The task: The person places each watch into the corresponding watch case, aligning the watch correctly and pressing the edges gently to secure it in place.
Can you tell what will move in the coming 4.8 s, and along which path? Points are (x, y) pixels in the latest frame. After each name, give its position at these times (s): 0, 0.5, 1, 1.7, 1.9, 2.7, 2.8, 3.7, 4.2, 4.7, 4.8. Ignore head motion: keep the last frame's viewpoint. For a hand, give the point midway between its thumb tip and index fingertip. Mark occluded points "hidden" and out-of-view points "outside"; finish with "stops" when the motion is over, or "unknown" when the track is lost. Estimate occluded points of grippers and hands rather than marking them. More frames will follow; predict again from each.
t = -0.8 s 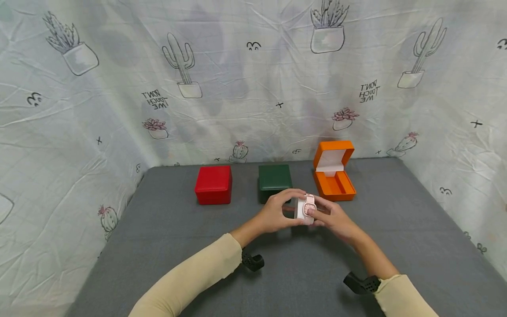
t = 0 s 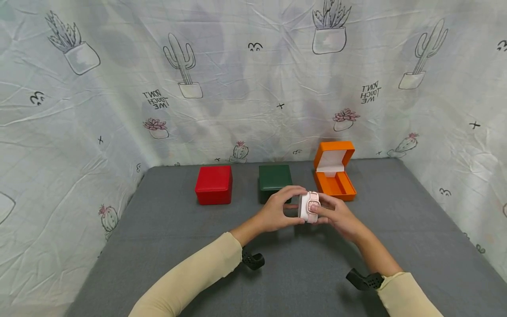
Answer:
pink watch on white cushion: (310, 207) (312, 206) (316, 197) (327, 191) (329, 190) (338, 185) stops
left hand: (305, 209) (307, 208) (311, 199) (324, 193) (327, 192) (336, 187) (336, 185) (338, 181) stops
right hand: (309, 202) (311, 200) (320, 195) (331, 190) (334, 189) (341, 185) (342, 184) (349, 185) stops

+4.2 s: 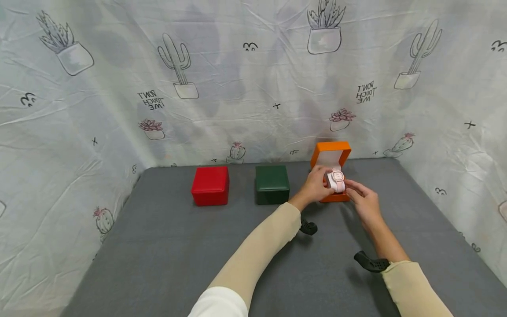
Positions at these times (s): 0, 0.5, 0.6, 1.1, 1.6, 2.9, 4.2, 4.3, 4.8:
left hand: (333, 181) (333, 181) (332, 181) (332, 183) (331, 183) (323, 149) (328, 158) (328, 160) (329, 174)

